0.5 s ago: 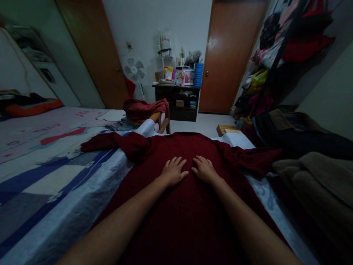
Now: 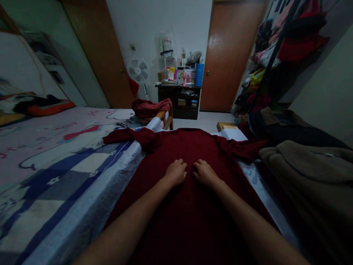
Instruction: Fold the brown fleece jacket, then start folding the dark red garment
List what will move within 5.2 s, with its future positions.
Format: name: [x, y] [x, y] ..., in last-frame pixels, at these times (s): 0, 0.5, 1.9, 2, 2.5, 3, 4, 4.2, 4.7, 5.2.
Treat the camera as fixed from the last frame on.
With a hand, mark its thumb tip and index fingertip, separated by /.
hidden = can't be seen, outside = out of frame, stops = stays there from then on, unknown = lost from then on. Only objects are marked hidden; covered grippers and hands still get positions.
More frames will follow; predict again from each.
left hand: [185, 172]/[186, 169] [183, 200]/[184, 194] [154, 197]/[155, 197] [154, 194]/[155, 194] [157, 196]/[162, 193] [184, 214]/[185, 204] [185, 216]/[186, 194] [185, 217]/[185, 195] [184, 218]/[182, 195] [171, 193]/[175, 186]
right hand: [195, 171]/[194, 168] [195, 199]/[193, 188] [225, 199]/[224, 202] [224, 197]/[224, 201] [224, 198]/[224, 200] [205, 194]/[203, 190] [184, 170]/[182, 168] [173, 173]/[172, 168] [165, 173]/[164, 164] [172, 156]/[170, 158]

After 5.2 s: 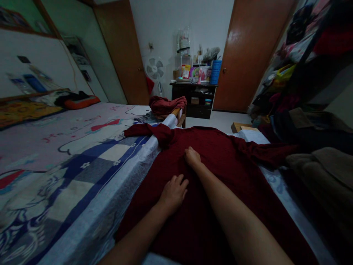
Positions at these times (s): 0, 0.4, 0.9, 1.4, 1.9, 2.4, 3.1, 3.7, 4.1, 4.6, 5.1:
dark red sweater: [200, 179] [199, 179] [200, 178] [202, 176] [201, 179] [201, 178] [200, 173] [200, 170] stops
left hand: [186, 190]/[189, 184] [186, 192]/[185, 175] [211, 193]/[211, 179] [219, 203]/[219, 185] [218, 203]/[219, 184] [210, 181]/[209, 168] [186, 145]/[184, 144] [185, 139]/[186, 139] [186, 132]/[185, 130] [185, 129]/[185, 127] [198, 135]/[192, 130]
right hand: [186, 154]/[184, 155] [192, 154]/[189, 150] [217, 158]/[214, 157] [219, 157]/[218, 156] [230, 157]/[226, 158] [220, 151]/[219, 150] [216, 153]/[216, 149] [220, 149]/[219, 146] [218, 151]/[217, 149] stops

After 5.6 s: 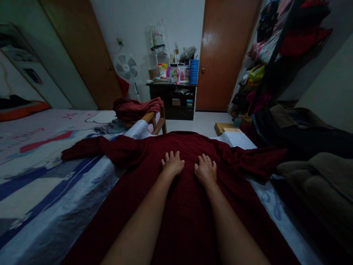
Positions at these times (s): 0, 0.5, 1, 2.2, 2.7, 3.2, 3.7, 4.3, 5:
left hand: [183, 160]/[177, 152] [190, 172]/[181, 160] [190, 172]/[181, 160] [184, 168]/[177, 159] [184, 168]/[177, 159] [189, 171]/[188, 162] [189, 171]/[189, 162] [191, 167]/[190, 158] [196, 172]/[196, 164]
right hand: [196, 164]/[198, 156] [195, 159]/[200, 152] [194, 148]/[197, 142] [195, 147]/[201, 141] [215, 143]/[215, 140] [245, 154]/[242, 153] [239, 156]/[240, 143] [248, 148]/[242, 143] [223, 180]/[217, 168]

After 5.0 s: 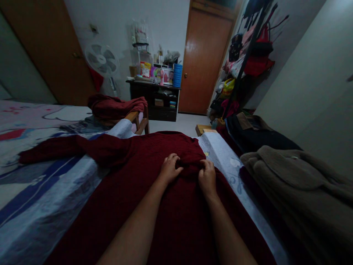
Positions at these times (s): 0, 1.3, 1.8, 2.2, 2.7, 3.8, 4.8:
dark red sweater: [164, 188] [164, 187] [165, 188] [166, 187] [168, 188] [169, 192] [168, 212]
left hand: [181, 167]/[181, 160] [157, 158]/[160, 148] [166, 156]/[169, 155] [173, 166]/[172, 166] [166, 167]/[170, 164] [167, 160]/[170, 156] [159, 164]/[165, 154]
right hand: [203, 171]/[198, 161] [199, 173]/[196, 170] [198, 172]/[195, 169] [194, 174]/[191, 170] [198, 174]/[194, 171] [197, 176]/[193, 171] [229, 235]/[216, 217]

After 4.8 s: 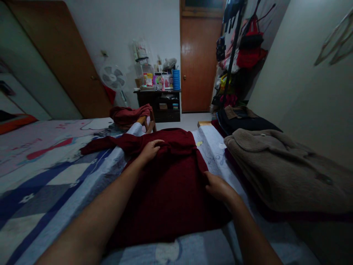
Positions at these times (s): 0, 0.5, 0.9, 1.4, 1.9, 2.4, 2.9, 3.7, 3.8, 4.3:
dark red sweater: [168, 174] [164, 175] [162, 171] [159, 173] [160, 174] [158, 176] [158, 175] [158, 176] [158, 176] [159, 172]
left hand: [161, 147]/[165, 142] [150, 148]/[153, 144] [157, 156]/[155, 145] [187, 171]/[184, 159] [185, 170]/[188, 160] [198, 185]/[195, 173] [192, 183]/[194, 177] [185, 167]/[187, 168] [182, 166]/[185, 166] [171, 153]/[170, 147]
right hand: [208, 187]/[201, 178] [193, 196]/[186, 183] [191, 193]/[186, 186] [202, 229]/[196, 212] [197, 226]/[192, 218] [197, 225]/[192, 223] [198, 191]/[195, 178] [193, 155]/[188, 149] [191, 153]/[186, 147] [182, 157]/[182, 152]

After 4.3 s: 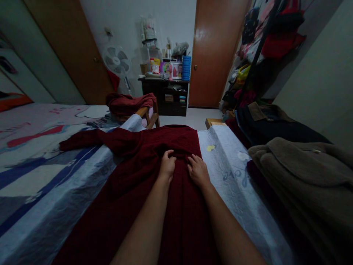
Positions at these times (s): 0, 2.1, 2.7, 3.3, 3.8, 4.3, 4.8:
dark red sweater: [157, 182] [161, 170] [161, 168] [160, 171] [159, 173] [159, 174] [160, 179]
left hand: [175, 158]/[174, 150] [189, 163]/[188, 161] [188, 164]/[188, 160] [185, 161]/[184, 157] [183, 160]/[182, 158] [180, 161]/[181, 157] [178, 161]/[180, 154]
right hand: [189, 165]/[188, 157] [195, 133]/[193, 131] unknown

